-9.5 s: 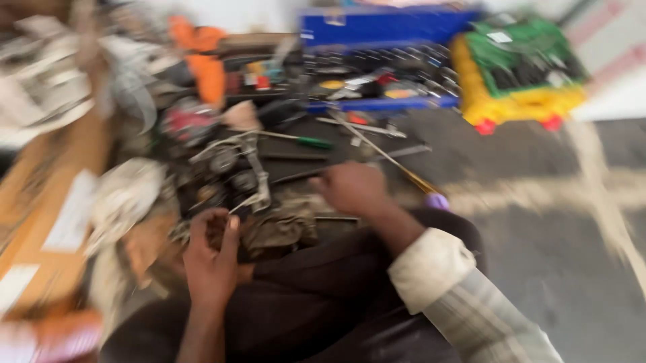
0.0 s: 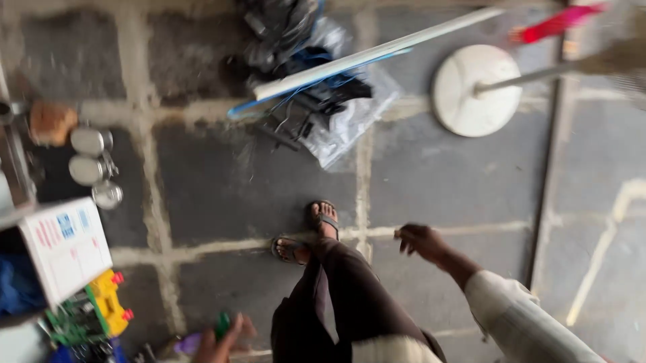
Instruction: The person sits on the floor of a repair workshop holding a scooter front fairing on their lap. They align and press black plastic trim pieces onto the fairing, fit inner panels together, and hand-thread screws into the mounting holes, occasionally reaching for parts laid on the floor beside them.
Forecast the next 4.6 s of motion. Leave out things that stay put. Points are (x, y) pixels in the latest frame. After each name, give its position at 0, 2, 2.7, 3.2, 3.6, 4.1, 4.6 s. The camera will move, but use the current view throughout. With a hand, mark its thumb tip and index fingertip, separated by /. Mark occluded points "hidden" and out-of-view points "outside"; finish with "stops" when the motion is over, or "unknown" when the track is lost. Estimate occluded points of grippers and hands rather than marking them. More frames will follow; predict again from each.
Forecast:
green-handled screwdriver: hidden (297, 244) (277, 224) (280, 215) stops
black and blue scooter front fairing: (281, 28) (281, 28) (281, 28) (281, 28) (258, 4) (254, 4) (283, 76)
right hand: (399, 227)/(397, 234) (402, 146)/(414, 131) (387, 151)/(379, 146) (284, 68)/(279, 40) (257, 18)/outside (257, 20)/outside (292, 87)/(294, 61)

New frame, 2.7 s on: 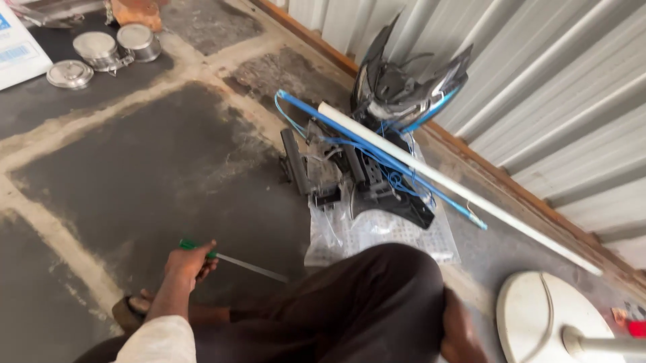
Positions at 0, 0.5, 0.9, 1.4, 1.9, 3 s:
green-handled screwdriver: (219, 256) (235, 251) stops
black and blue scooter front fairing: (406, 89) (406, 89) (407, 89) (406, 83) (439, 45) (252, 338)
left hand: (213, 242)/(212, 257) (200, 246)/(180, 243) (163, 335)/(157, 330) (146, 337)/(149, 339) (147, 345)/(126, 335) (70, 233)/(141, 216)
right hand: (450, 287)/(435, 281) (400, 118)/(415, 98) (402, 93)/(419, 74) (401, 92)/(422, 72) (439, 61)/(473, 24) outside/(268, 309)

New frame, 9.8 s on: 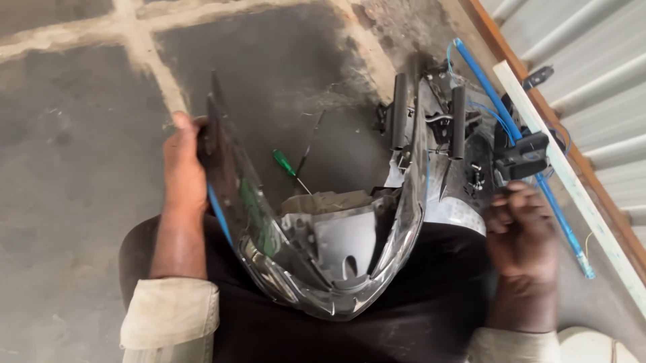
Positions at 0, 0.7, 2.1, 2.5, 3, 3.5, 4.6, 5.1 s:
left hand: (177, 118)/(219, 124) (187, 123)/(223, 127) (192, 130)/(228, 138) (192, 129)/(229, 136) (191, 129)/(229, 135) (187, 131)/(225, 138) (198, 139)/(238, 141) (208, 139)/(228, 158)
right hand: (524, 198)/(514, 191) (405, 256)/(412, 240) (395, 252)/(405, 240) (443, 231)/(438, 229) (475, 207)/(461, 209) (472, 144)/(462, 130) (496, 136)/(500, 125) (493, 118)/(488, 111)

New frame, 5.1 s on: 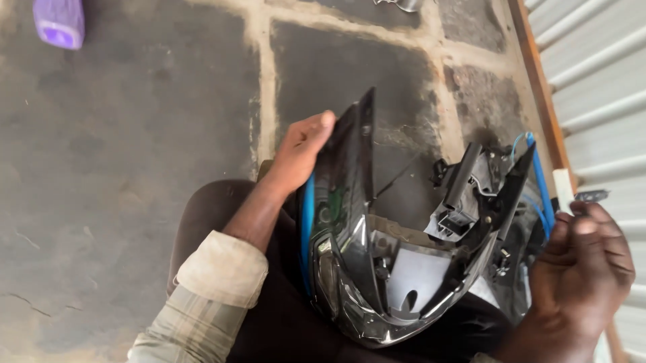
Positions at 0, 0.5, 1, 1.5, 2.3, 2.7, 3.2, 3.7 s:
black and blue scooter front fairing: (384, 257) (365, 250) (365, 247) (371, 252) (370, 255) (371, 256) (363, 253) (374, 260)
small dark screw clip: (577, 209) (386, 159) hidden hidden hidden hidden hidden hidden
left hand: (328, 119)/(326, 142) (329, 119)/(347, 131) (334, 124)/(349, 129) (335, 126)/(349, 145) (338, 131)/(353, 143) (343, 135)/(359, 141) (342, 134)/(357, 138) (338, 135)/(352, 145)
right hand: (590, 223)/(588, 215) (393, 167)/(395, 152) (409, 257)/(406, 247) (371, 294)/(374, 298) (388, 176)/(391, 164) (364, 154)/(360, 143) (357, 150)/(357, 140) (360, 155)/(363, 143)

